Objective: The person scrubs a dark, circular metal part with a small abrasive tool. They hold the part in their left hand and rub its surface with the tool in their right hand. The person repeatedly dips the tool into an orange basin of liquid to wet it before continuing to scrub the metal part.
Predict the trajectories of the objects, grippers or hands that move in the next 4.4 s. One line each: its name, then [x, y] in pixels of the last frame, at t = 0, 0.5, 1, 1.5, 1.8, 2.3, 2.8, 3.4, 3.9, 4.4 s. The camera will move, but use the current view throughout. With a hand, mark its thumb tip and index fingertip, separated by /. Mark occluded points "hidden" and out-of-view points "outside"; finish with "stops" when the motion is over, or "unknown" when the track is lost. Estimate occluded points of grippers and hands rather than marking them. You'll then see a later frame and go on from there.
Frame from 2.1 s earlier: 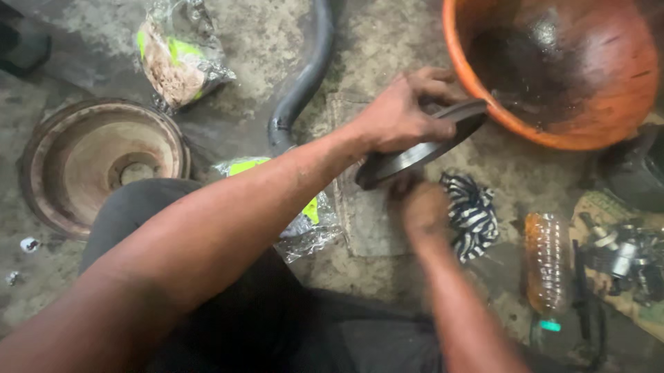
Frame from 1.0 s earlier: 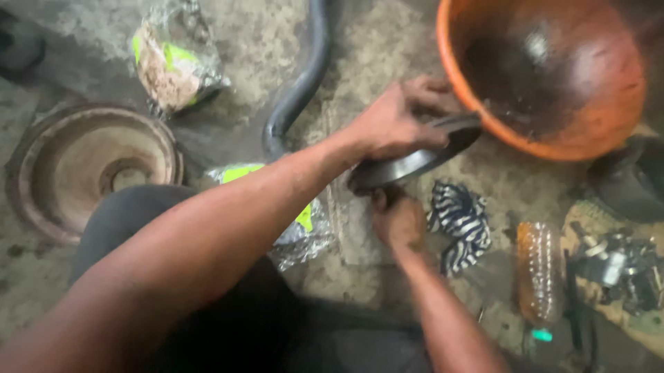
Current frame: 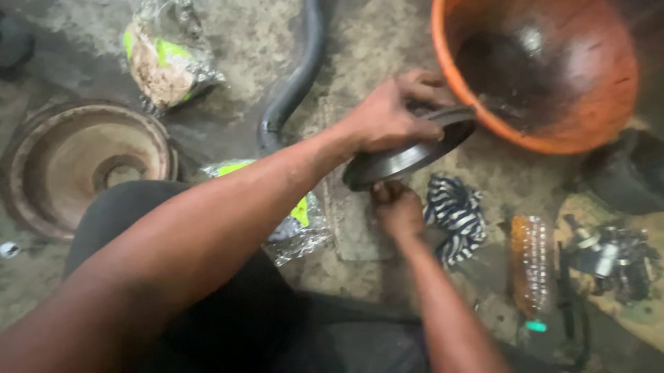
dark metal brake drum: [410, 145] [417, 140] [411, 148] [394, 129] [394, 140] [399, 140] [400, 145] stops
small dark abrasive piece: [386, 189] [377, 175] [420, 175] [424, 171] [416, 177] [410, 175] [395, 181] [408, 176] [397, 183] [379, 189]
left hand: [434, 138]/[449, 104] [447, 123]/[451, 111] [456, 129]/[471, 114] [405, 124]/[421, 59] [426, 127]/[437, 87] [445, 113]/[444, 93] [446, 123]/[446, 98] [444, 122]/[442, 104] [439, 128]/[442, 103] [442, 128]/[447, 106]
right hand: [387, 180]/[394, 183] [337, 173]/[384, 146] [438, 137]/[430, 131] [428, 168]/[427, 161] [421, 174]/[418, 167] [413, 165]/[413, 170] [391, 174]/[394, 178] [394, 174]/[398, 179] [387, 176]/[389, 183] [371, 187]/[377, 194]

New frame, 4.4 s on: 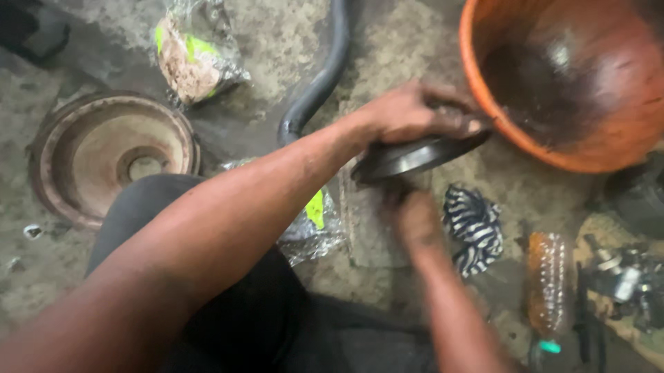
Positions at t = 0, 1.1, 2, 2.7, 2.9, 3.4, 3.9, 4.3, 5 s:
small dark abrasive piece: [396, 191] [399, 188] [414, 178] [402, 186] [393, 186] [391, 188] [390, 189] [409, 184] [418, 180]
right hand: [389, 188]/[394, 195] [399, 185]/[409, 176] [402, 184]/[411, 182] [387, 183]/[394, 182] [386, 186]/[393, 183] [388, 181]/[395, 179] [388, 187]/[397, 181] [402, 179]/[405, 179] [402, 178]/[410, 183]

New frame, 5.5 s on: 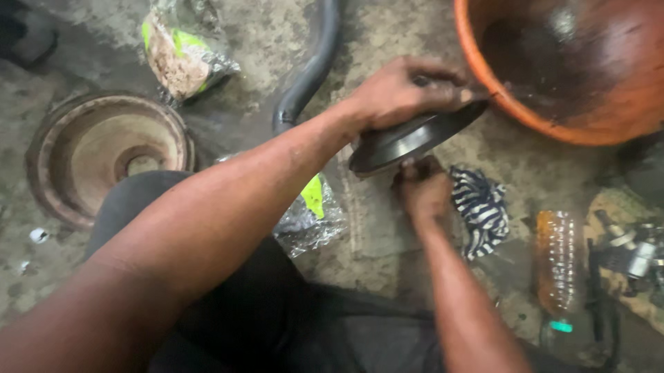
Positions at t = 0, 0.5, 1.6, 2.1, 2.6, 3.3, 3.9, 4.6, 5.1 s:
small dark abrasive piece: [413, 169] [405, 172] [399, 168] [406, 169] [393, 175] [406, 169] [404, 169] [406, 168] [433, 156]
right hand: [396, 167]/[404, 168] [388, 171]/[397, 172] [387, 163]/[395, 166] [391, 164]/[399, 170] [387, 170]/[390, 165] [399, 165]/[404, 159] [400, 159]/[405, 154] [399, 164]/[407, 161] [437, 151]/[444, 142]

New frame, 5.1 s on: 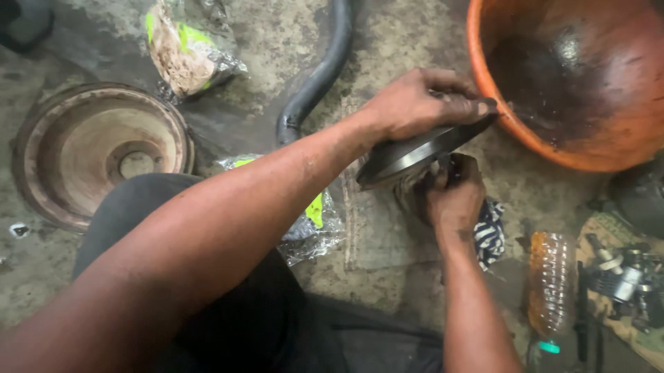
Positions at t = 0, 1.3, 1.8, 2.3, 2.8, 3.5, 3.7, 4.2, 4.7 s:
dark metal brake drum: [425, 143] [423, 145] [424, 142] [423, 139] [423, 138] [424, 152] [421, 165] [439, 145] [441, 141]
small dark abrasive piece: [440, 172] [420, 178] [429, 187] [425, 197] [351, 246] [499, 169] [486, 170] [462, 173] [460, 188]
navy and white striped rag: [489, 230] [489, 230] [491, 228] [514, 241] [537, 251] stops
grey cloth mat: [388, 220] [388, 220] [388, 220] [388, 220] [397, 217] [405, 235] stops
left hand: [477, 111]/[473, 98] [479, 120]/[477, 100] [468, 113]/[471, 96] [468, 108]/[468, 91] [473, 111]/[469, 92] [456, 141]/[480, 106] [505, 109]/[498, 101] [432, 158]/[467, 95] [473, 153]/[466, 88]
right hand: [444, 167]/[451, 159] [424, 169]/[436, 150] [427, 190]/[437, 184] [420, 201]/[431, 196] [348, 260]/[356, 250] [460, 164]/[512, 140] [461, 164]/[476, 157] [464, 158]/[469, 160] [454, 185]/[463, 183]

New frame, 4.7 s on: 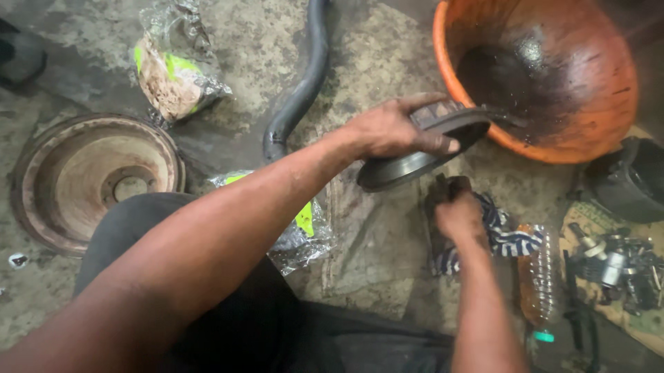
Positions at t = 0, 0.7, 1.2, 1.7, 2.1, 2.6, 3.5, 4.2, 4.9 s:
small dark abrasive piece: [448, 189] [442, 178] [422, 184] [440, 179] [416, 188] [416, 189] [395, 192] [439, 175] [443, 187]
right hand: [442, 186]/[451, 184] [437, 173]/[439, 174] [425, 173]/[424, 177] [429, 178]/[431, 183] [424, 178]/[427, 179] [412, 178]/[414, 185] [401, 179]/[408, 190] [425, 174]/[427, 177] [446, 186]/[443, 182]

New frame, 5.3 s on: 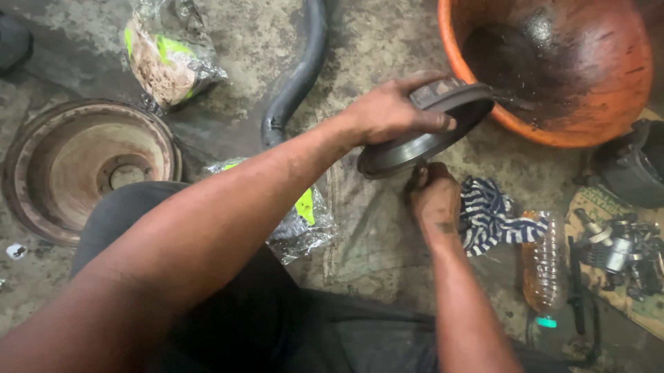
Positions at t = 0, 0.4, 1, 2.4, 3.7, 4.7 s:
small dark abrasive piece: [421, 174] [412, 177] [395, 181] [409, 178] stops
left hand: [448, 128]/[442, 72] [450, 141]/[452, 82] [449, 142]/[453, 84] [448, 144]/[453, 84] [445, 148]/[457, 86] [442, 139]/[448, 82]
right hand: [423, 165]/[424, 169] [402, 180]/[413, 180] [399, 177]/[408, 181] [404, 183]/[399, 181] [397, 180]/[393, 183] [395, 174]/[398, 180]

